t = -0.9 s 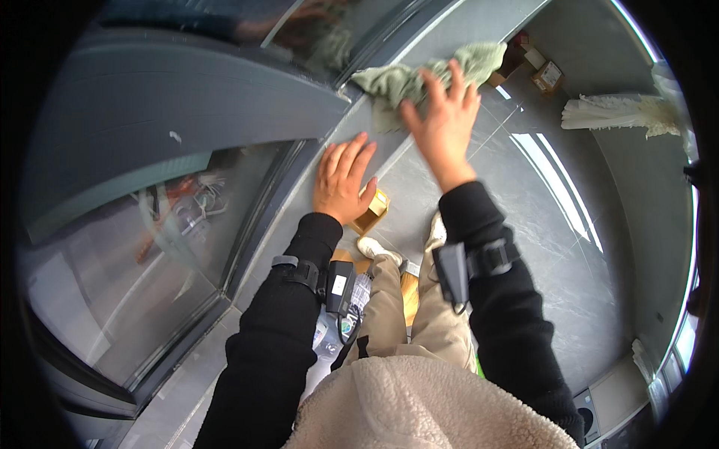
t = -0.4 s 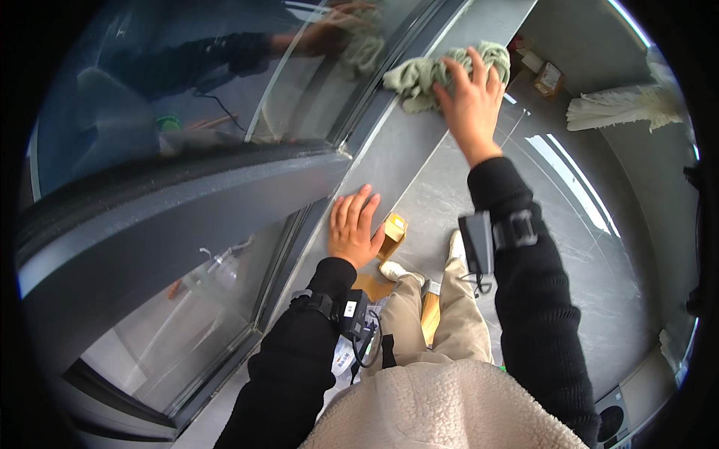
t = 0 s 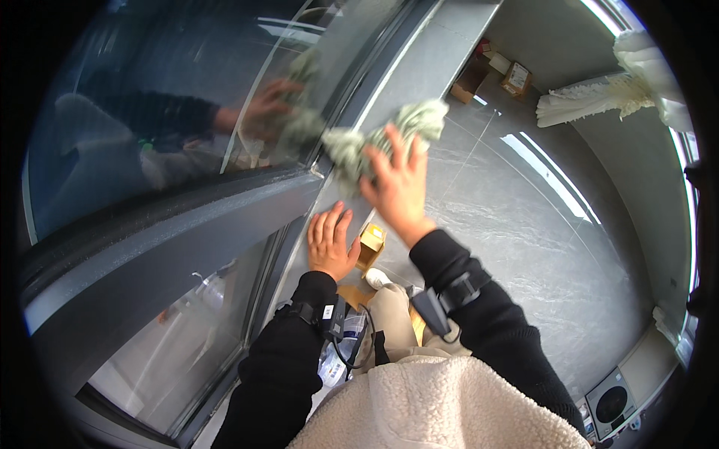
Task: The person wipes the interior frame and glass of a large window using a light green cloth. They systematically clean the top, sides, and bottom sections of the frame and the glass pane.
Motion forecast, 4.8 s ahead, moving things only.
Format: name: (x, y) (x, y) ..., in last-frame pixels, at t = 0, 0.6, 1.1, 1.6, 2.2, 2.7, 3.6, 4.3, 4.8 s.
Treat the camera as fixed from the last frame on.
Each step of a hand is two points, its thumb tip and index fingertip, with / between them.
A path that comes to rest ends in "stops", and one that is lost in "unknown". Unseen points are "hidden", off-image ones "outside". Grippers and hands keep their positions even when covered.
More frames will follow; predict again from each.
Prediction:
light green cloth: (382, 141) (409, 96) (390, 127) (384, 147) (424, 103) (361, 167) (405, 107) (417, 101) (407, 92)
left hand: (354, 237)/(349, 211) (354, 237)/(348, 210) (354, 238)/(348, 211) (354, 238)/(346, 212) (354, 237)/(348, 210) (356, 240)/(345, 217) (356, 246)/(346, 216) (446, 186)/(429, 138) (405, 162)/(389, 126)
right hand: (371, 175)/(369, 149) (390, 117)/(395, 86) (389, 152)/(383, 115) (377, 187)/(360, 156) (427, 117)/(440, 86) (353, 207)/(339, 190) (383, 156)/(389, 129) (442, 104)/(463, 69) (410, 122)/(399, 110)

